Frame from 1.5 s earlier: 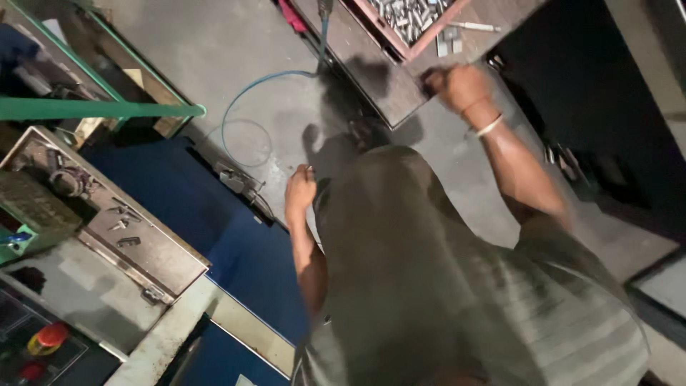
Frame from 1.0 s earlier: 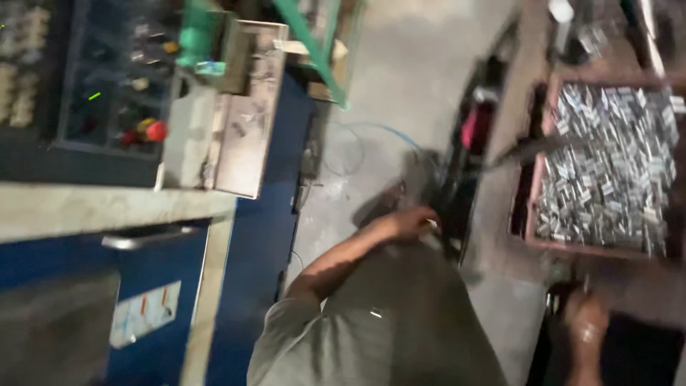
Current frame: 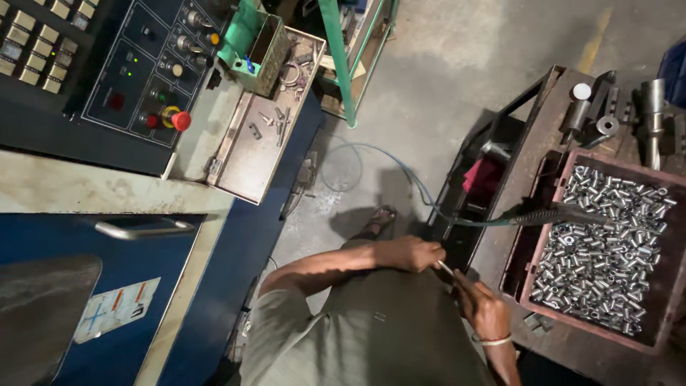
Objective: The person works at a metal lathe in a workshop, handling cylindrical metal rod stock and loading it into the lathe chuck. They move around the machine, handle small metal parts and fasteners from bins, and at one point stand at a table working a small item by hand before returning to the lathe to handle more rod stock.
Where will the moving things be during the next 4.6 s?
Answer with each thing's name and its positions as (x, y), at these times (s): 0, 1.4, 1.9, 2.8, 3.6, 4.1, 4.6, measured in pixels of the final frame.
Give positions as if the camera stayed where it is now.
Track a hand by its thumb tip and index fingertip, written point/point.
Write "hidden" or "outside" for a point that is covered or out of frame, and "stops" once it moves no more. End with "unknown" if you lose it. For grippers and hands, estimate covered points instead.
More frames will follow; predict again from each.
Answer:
slim steel plug gauge rod: (452, 273) (469, 262) (466, 275) (537, 341) (501, 322) (479, 310) (516, 338)
flat notched steel snap gauge: (537, 323) (537, 323) (537, 323) (537, 323) (453, 275) (475, 302) hidden
small steel bushing: (438, 262) (434, 228) (440, 238) (432, 257) (423, 261) hidden hidden
left hand: (433, 267)/(434, 259) (417, 225)/(440, 220) (427, 234)/(448, 234) (423, 261)/(441, 253) (420, 271)/(441, 246) (443, 260)/(455, 253) (547, 329)/(551, 324)
right hand: (462, 288)/(460, 271) (462, 261)/(465, 259) (461, 275)/(462, 269) (528, 333)/(547, 326) (437, 291)/(450, 281) (470, 305)/(475, 301) (501, 316)/(511, 323)

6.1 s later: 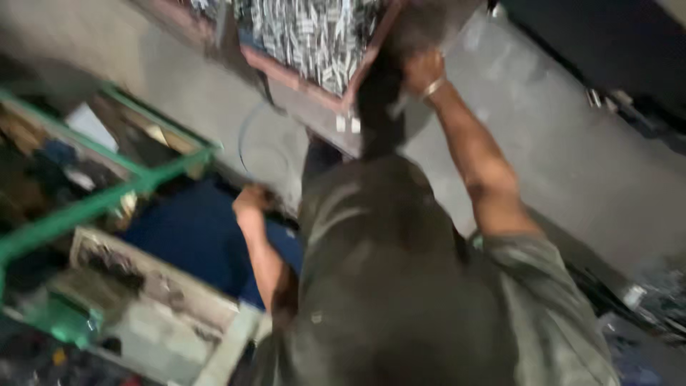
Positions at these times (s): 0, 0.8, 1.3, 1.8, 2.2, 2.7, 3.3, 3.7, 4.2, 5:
slim steel plug gauge rod: hidden (395, 94) (381, 101) (368, 109) (357, 115) (344, 209) (328, 229) (349, 237) (346, 234) (341, 266)
flat notched steel snap gauge: (347, 124) (329, 154) (315, 176) (295, 198) (338, 134) (330, 155) stops
small steel bushing: hidden (325, 157) (310, 174) (299, 185) (300, 198) (311, 201) (313, 224) (335, 225) (332, 240) (328, 267)
left hand: (290, 193)/(293, 187) (331, 162)/(324, 146) (315, 181)/(297, 159) (315, 188)/(298, 166) (298, 194)/(305, 191) (311, 203)/(308, 193) (313, 236)/(311, 220) (327, 231)/(328, 226) (320, 224)/(323, 214) (302, 275)/(311, 245)
right hand: (388, 75)/(385, 60) (351, 106)/(341, 98) (336, 174)/(318, 157) (324, 195)/(303, 179) (357, 125)/(353, 108) (350, 210)/(338, 201) (343, 236)/(326, 227) (352, 243)/(346, 232) (344, 239)/(338, 227) (338, 270)/(322, 259)

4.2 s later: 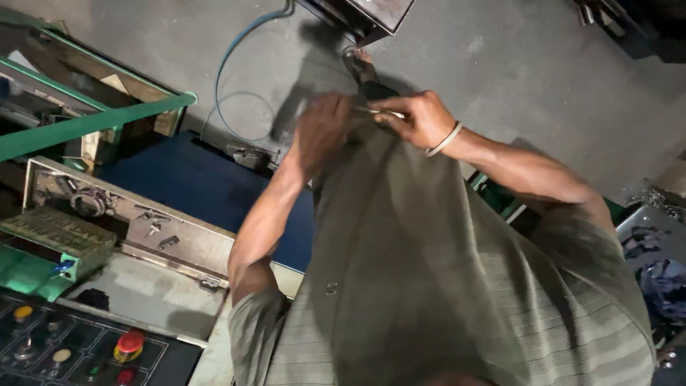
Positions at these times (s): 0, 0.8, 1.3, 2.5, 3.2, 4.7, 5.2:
slim steel plug gauge rod: (384, 113) (383, 148) (409, 167) (379, 135) (453, 183) (405, 264) (420, 247)
small steel bushing: (362, 132) (366, 152) hidden hidden (311, 171) (348, 178) (308, 188)
left hand: (341, 123)/(346, 108) (341, 157)/(350, 118) (368, 219)/(395, 176) (348, 144)/(334, 138) (307, 157)/(314, 143) (350, 186)/(359, 185) (305, 175)/(304, 176)
right hand: (382, 119)/(373, 105) (380, 154)/(360, 143) (401, 174)/(390, 171) (397, 138)/(386, 123) (453, 175)/(442, 163) (410, 257)/(398, 233) (419, 248)/(389, 226)

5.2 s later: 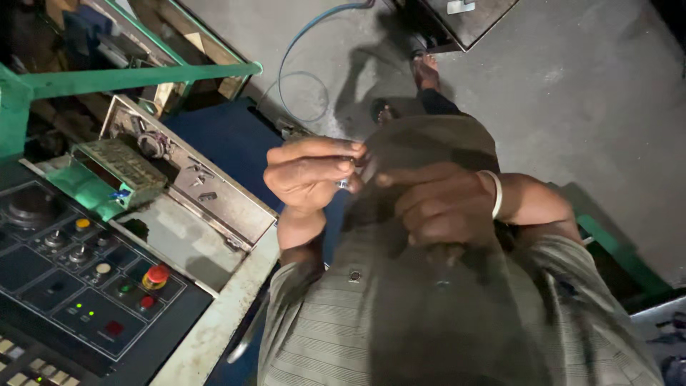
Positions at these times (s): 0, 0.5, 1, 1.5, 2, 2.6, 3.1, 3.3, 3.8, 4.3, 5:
slim steel plug gauge rod: (442, 263) (423, 222) (404, 181) (386, 140) (394, 143) (394, 155) (395, 157) (396, 153) (387, 163) (397, 165) (390, 145)
small steel bushing: (349, 180) (350, 181) (356, 168) (353, 141) (355, 145) (360, 153) (358, 155) (361, 154) (358, 161) (370, 161) (365, 138)
left hand: (349, 168)/(348, 168) (353, 175)/(347, 178) (354, 164)/(354, 158) (349, 137)/(351, 124) (351, 142)/(354, 128) (345, 150)/(356, 134) (348, 151)/(359, 137) (349, 148)/(360, 135) (321, 199)/(391, 103) (326, 199)/(395, 85) (327, 141)/(383, 57)
right hand: (441, 263)/(416, 235) (415, 270)/(392, 237) (395, 238)/(378, 220) (423, 144)/(399, 132) (435, 149)/(411, 141) (426, 166)/(409, 151) (433, 169)/(405, 149) (434, 163)/(405, 143) (441, 182)/(402, 163) (442, 184)/(407, 166) (424, 166)/(398, 147)

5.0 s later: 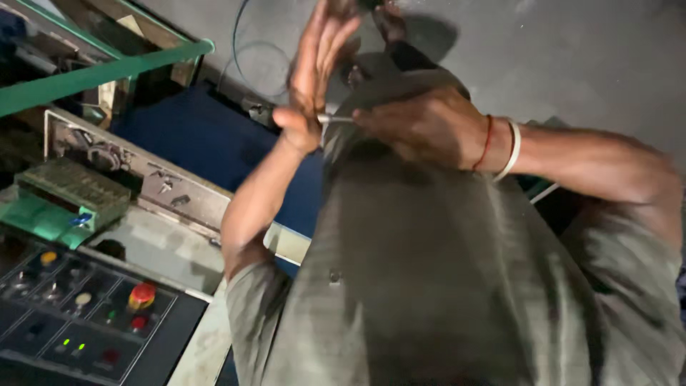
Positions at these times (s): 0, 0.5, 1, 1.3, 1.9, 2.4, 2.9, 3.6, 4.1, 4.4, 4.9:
slim steel plug gauge rod: (354, 120) (358, 102) (387, 107) (398, 106) (417, 125) (485, 90) (407, 104) (459, 61) outside outside outside
flat notched steel snap gauge: outside outside outside outside outside outside outside outside outside (365, 37) (384, 46)
small steel bushing: (324, 118) (340, 103) (368, 110) (370, 109) (391, 132) (327, 83) (346, 80) (339, 64) (335, 55) (345, 44) (364, 44)
left hand: (280, 132)/(328, 20) (283, 87)/(357, 14) (379, 141)/(369, 98) (378, 125)/(361, 113) (389, 142)/(380, 129) (322, 92)/(327, 67) (338, 84)/(338, 64) (348, 100)/(368, 71) (341, 59)/(340, 41) (348, 58)/(325, 21) (365, 51)/(346, 12)
right hand: (394, 137)/(362, 121) (377, 121)/(363, 103) (401, 116)/(401, 96) (425, 110)/(420, 96) (438, 127)/(439, 110) (479, 78)/(480, 77) (407, 103)/(410, 96) (429, 44)/(429, 44) outside (377, 41)/(372, 9) (391, 57)/(388, 25)

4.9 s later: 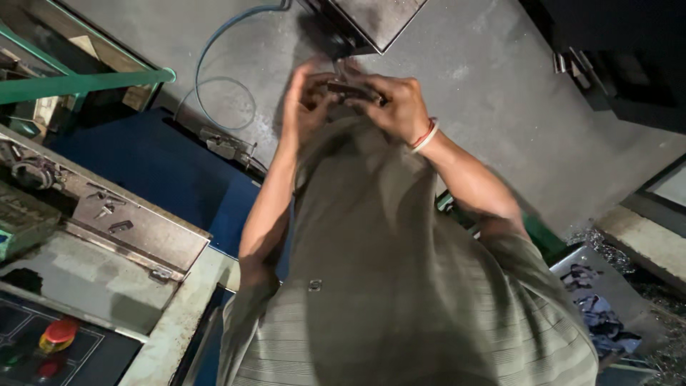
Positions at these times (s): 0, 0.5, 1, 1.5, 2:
slim steel plug gauge rod: (388, 15) (389, 28) outside stops
flat notched steel snap gauge: (352, 91) (360, 30) (360, 2) stops
small steel bushing: (331, 89) (294, 54) (314, 110) (302, 121) (264, 107)
left hand: (332, 95)/(317, 61) (296, 72)/(286, 48) (311, 109)/(304, 98) (311, 129)/(290, 115) (267, 118)/(248, 104)
right hand: (356, 102)/(356, 75) (371, 33)/(374, 22) (338, 32)/(336, 24) (311, 118)/(319, 102) (272, 106)/(276, 77)

